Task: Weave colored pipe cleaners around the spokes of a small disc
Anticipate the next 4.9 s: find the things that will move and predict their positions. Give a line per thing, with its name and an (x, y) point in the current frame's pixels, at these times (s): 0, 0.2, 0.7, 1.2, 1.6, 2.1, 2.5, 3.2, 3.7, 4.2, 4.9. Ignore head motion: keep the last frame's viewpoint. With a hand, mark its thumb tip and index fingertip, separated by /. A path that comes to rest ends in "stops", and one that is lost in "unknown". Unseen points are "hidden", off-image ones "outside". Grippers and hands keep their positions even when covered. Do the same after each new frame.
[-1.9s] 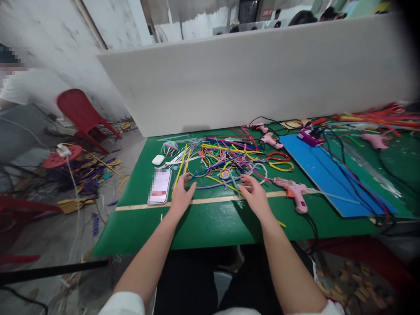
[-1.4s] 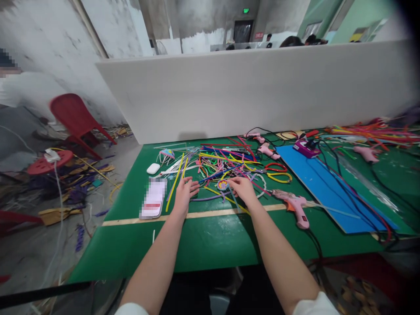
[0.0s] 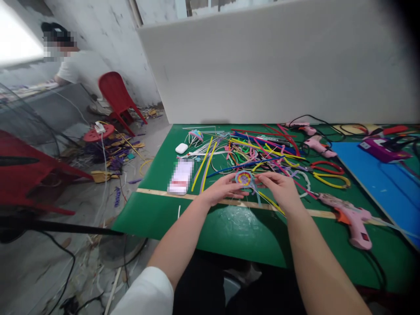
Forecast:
multicolored woven pipe cleaner disc with white spokes: (243, 179) (238, 180) (237, 179) (247, 181) (243, 188) (242, 189) (241, 190) (236, 182) (237, 183) (242, 191) (235, 184)
left hand: (245, 186)/(247, 178) (246, 183)/(247, 180) (246, 181)/(244, 179) (230, 186)/(239, 169) (246, 185)/(244, 181) (246, 184)/(243, 182) (248, 185)/(245, 183) (239, 176)/(238, 174) (241, 179)/(238, 176) (249, 190)/(247, 187) (241, 179)/(237, 176)
right hand: (258, 177)/(255, 177) (253, 178)/(251, 176) (245, 181)/(244, 180) (255, 179)/(254, 180) (250, 185)/(247, 184) (251, 184)/(249, 186) (252, 185)/(250, 186) (244, 184)/(244, 180) (247, 183)/(245, 179) (258, 181)/(254, 180) (247, 187)/(246, 186)

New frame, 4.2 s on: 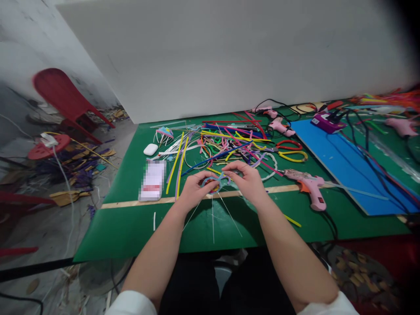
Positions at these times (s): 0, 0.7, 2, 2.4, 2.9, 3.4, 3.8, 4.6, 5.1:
multicolored woven pipe cleaner disc with white spokes: (213, 185) (205, 179) (216, 194) (215, 192) (214, 192) (216, 197) (216, 192) (219, 205) (220, 221)
left hand: (219, 182)/(218, 179) (210, 173)/(207, 171) (221, 189)/(217, 186) (219, 186)/(217, 184) (218, 185)/(215, 186) (221, 190)/(218, 191) (220, 186)/(217, 187) (221, 200)/(222, 204) (227, 216)/(227, 215)
right hand: (226, 172)/(223, 171) (217, 180)/(216, 179) (221, 187)/(221, 188) (222, 186)/(222, 189) (229, 188)/(226, 188) (242, 191)/(240, 193) (240, 188)/(242, 195) (223, 197)/(224, 201) (229, 192)/(234, 196)

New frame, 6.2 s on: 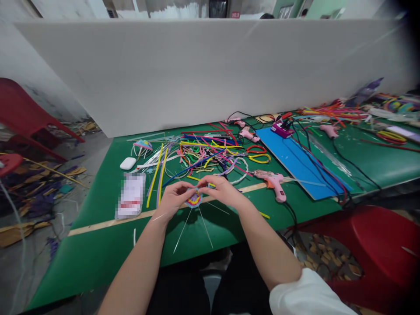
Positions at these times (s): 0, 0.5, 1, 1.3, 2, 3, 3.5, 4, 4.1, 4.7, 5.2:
multicolored woven pipe cleaner disc with white spokes: (194, 199) (195, 198) (196, 199) (194, 194) (199, 189) (199, 199) (199, 202) (200, 203) (200, 204) (200, 208) (199, 204)
left hand: (197, 191)/(194, 189) (197, 191)/(195, 189) (199, 192)/(196, 191) (197, 188)/(193, 187) (194, 200)/(197, 181) (201, 193)/(197, 193) (200, 195)/(198, 196) (200, 198)/(200, 199) (201, 197)/(200, 199) (203, 201)/(202, 202) (200, 197)/(200, 199)
right hand: (199, 190)/(197, 189) (198, 189)/(199, 190) (199, 190)/(200, 191) (202, 189)/(196, 186) (204, 184)/(202, 183) (200, 191)/(201, 192) (213, 195)/(212, 197) (218, 199)/(217, 202) (219, 198)/(217, 202) (230, 197)/(228, 202) (219, 198)/(223, 201)

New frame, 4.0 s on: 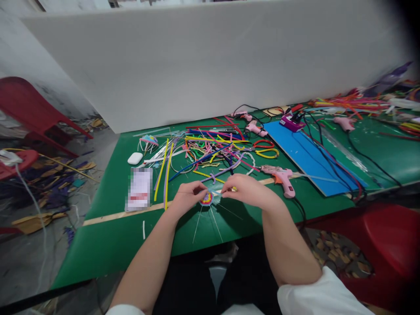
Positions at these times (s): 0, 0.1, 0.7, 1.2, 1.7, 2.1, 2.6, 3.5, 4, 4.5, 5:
multicolored woven pipe cleaner disc with white spokes: (207, 198) (207, 198) (207, 202) (205, 198) (206, 198) (204, 196) (201, 191) (198, 187) (199, 188) (200, 189) (204, 196)
left hand: (207, 192)/(207, 193) (207, 192)/(207, 193) (209, 195)/(209, 196) (207, 192)/(207, 193) (207, 192)/(208, 193) (206, 190)/(206, 190) (202, 185)/(201, 186) (198, 181)/(196, 182) (201, 184)/(200, 183) (199, 185)/(199, 184) (204, 192)/(205, 192)
right hand: (224, 194)/(224, 196) (226, 193)/(224, 197) (237, 192)/(235, 197) (226, 192)/(230, 195) (221, 192)/(218, 195) (214, 187)/(216, 190) (210, 185)/(210, 189) (212, 184)/(213, 184) (212, 186)/(211, 188) (208, 189)/(208, 192) (206, 181)/(208, 184)

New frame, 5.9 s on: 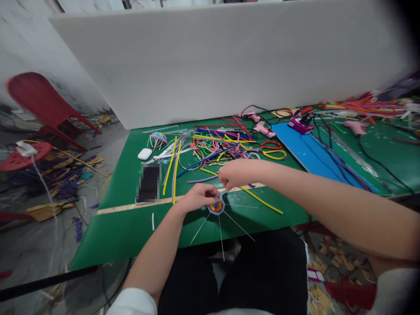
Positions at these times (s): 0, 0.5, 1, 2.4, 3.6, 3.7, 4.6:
multicolored woven pipe cleaner disc with white spokes: (217, 206) (212, 197) (212, 191) (210, 184) (210, 187) (210, 188) (207, 183)
left hand: (220, 200)/(220, 199) (216, 190)/(213, 188) (214, 186)/(212, 184) (212, 180)/(210, 177) (213, 182)/(213, 181) (213, 183)/(214, 182) (209, 179)/(210, 178)
right hand: (230, 188)/(230, 187) (220, 184)/(223, 187) (219, 187)/(212, 178) (214, 180)/(214, 179) (221, 188)/(216, 185) (223, 189)/(218, 186) (216, 184)/(214, 188)

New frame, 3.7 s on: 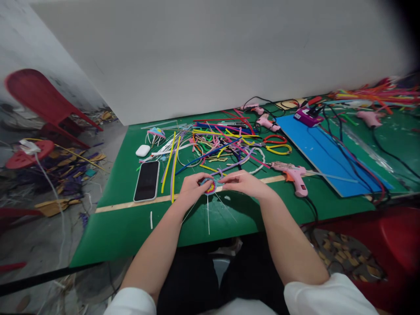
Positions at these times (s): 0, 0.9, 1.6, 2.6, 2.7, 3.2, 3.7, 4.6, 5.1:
left hand: (211, 181)/(213, 180) (207, 176)/(209, 175) (214, 187)/(215, 186) (208, 175)/(207, 172) (208, 175)/(207, 170) (209, 176)/(208, 170) (209, 175)/(206, 172) (194, 190)/(206, 168) (212, 181)/(209, 178)
right hand: (222, 187)/(217, 184) (215, 182)/(213, 187) (222, 180)/(225, 183) (216, 177)/(212, 168) (215, 178)/(212, 164) (216, 176)/(209, 165) (213, 179)/(209, 176) (218, 177)/(216, 173) (211, 183)/(209, 179)

